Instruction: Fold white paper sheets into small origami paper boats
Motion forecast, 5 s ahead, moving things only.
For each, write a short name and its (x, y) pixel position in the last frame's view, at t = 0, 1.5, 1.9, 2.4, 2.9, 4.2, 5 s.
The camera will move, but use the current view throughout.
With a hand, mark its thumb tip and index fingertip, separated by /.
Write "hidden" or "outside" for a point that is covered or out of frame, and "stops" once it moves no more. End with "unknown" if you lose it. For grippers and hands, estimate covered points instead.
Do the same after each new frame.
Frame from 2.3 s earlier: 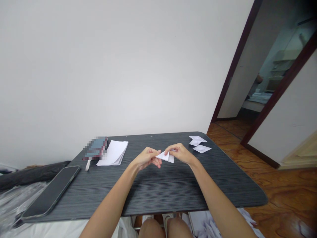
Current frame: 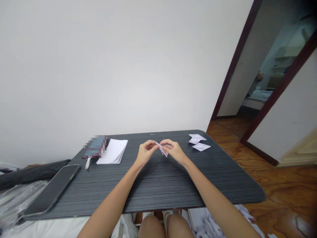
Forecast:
folded white paper sheet: (162, 149) (161, 154) (161, 154) (160, 153) (160, 153) (158, 154) (157, 153)
left hand: (159, 147)/(158, 146) (158, 157)/(160, 158) (157, 155)/(157, 156) (153, 152)/(152, 154) (151, 152)/(150, 155) (153, 152)/(154, 150) (151, 150)/(154, 152)
right hand: (162, 148)/(160, 145) (163, 153)/(162, 156) (166, 152)/(166, 153) (168, 151)/(168, 153) (167, 150)/(167, 151) (163, 152)/(164, 153) (164, 156)/(160, 157)

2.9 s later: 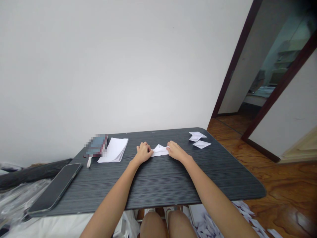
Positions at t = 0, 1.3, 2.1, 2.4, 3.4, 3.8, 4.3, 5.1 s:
left hand: (151, 151)/(150, 153) (153, 150)/(155, 149) (151, 149)/(154, 150) (150, 150)/(153, 148) (155, 150)/(154, 150) (156, 153)/(158, 154) (153, 151)/(156, 149) (150, 155)/(154, 158)
right hand: (168, 148)/(167, 150) (163, 150)/(165, 151) (164, 154)/(161, 155) (170, 154)/(166, 154) (163, 150)/(163, 149) (166, 151)/(164, 153) (166, 149)/(163, 149) (169, 150)/(167, 153)

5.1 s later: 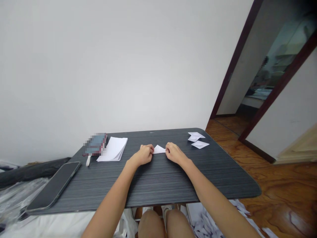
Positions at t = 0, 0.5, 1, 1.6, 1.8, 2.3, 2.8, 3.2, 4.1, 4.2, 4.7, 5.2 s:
folded white paper sheet: (158, 150) (160, 147) (159, 143) (159, 140) (159, 140) (159, 140) (160, 140) (161, 140) (161, 150) (161, 150) (161, 153) (161, 150)
left hand: (150, 155)/(154, 158) (153, 150)/(152, 149) (151, 141)/(154, 145) (150, 141)/(151, 137) (151, 142)/(152, 138) (151, 142)/(152, 142) (151, 143)/(153, 142) (153, 145)/(154, 146) (153, 147)/(151, 146) (153, 148)/(152, 147) (152, 153)/(154, 155) (155, 152)/(158, 151)
right hand: (168, 150)/(166, 153) (163, 150)/(163, 148) (164, 145)/(162, 146) (165, 143)/(165, 142) (165, 142)/(165, 141) (166, 142)/(165, 141) (169, 141)/(167, 139) (172, 139)/(170, 139) (168, 146)/(167, 144) (168, 147)/(167, 145) (171, 150)/(167, 152) (168, 150)/(166, 150)

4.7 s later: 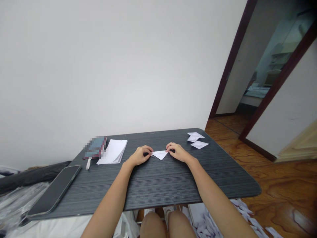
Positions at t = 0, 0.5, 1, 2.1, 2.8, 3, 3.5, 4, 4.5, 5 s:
folded white paper sheet: (160, 154) (161, 151) (159, 147) (158, 148) (159, 147) (158, 144) (160, 146) (160, 144) (158, 146) (158, 150)
left hand: (152, 154)/(153, 156) (154, 153)/(157, 152) (151, 150)/(151, 151) (156, 154)/(153, 155) (158, 149)/(157, 152) (158, 148)/(157, 151) (159, 147)/(158, 149) (155, 143)/(157, 141) (159, 147)/(158, 143) (157, 143)/(158, 147)
right hand: (170, 151)/(166, 153) (168, 151)/(165, 151) (166, 148)/(166, 148) (163, 153)/(165, 153) (162, 148)/(164, 151) (159, 148)/(160, 152) (162, 147)/(161, 150) (163, 143)/(160, 138) (161, 149)/(160, 137) (160, 148)/(158, 149)

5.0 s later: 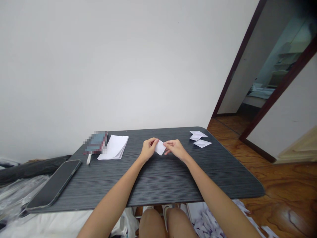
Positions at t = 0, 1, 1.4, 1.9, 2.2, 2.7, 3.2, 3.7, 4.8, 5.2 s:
left hand: (159, 140)/(161, 144) (160, 146)/(164, 143) (160, 149)/(163, 147) (158, 148)/(159, 149) (156, 147)/(158, 148) (158, 148)/(158, 148) (161, 150)/(161, 152) (157, 149)/(158, 149) (155, 147)/(157, 148) (160, 149)/(157, 148)

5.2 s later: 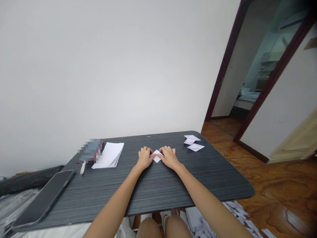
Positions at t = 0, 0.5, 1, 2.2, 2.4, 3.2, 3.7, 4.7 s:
folded white paper sheet: (157, 156) (156, 148) (156, 153) stops
left hand: (155, 155)/(153, 154) (153, 150)/(154, 150) (153, 156)/(155, 158) (151, 155)/(154, 152) (149, 153)/(153, 154) (154, 158)/(158, 157) stops

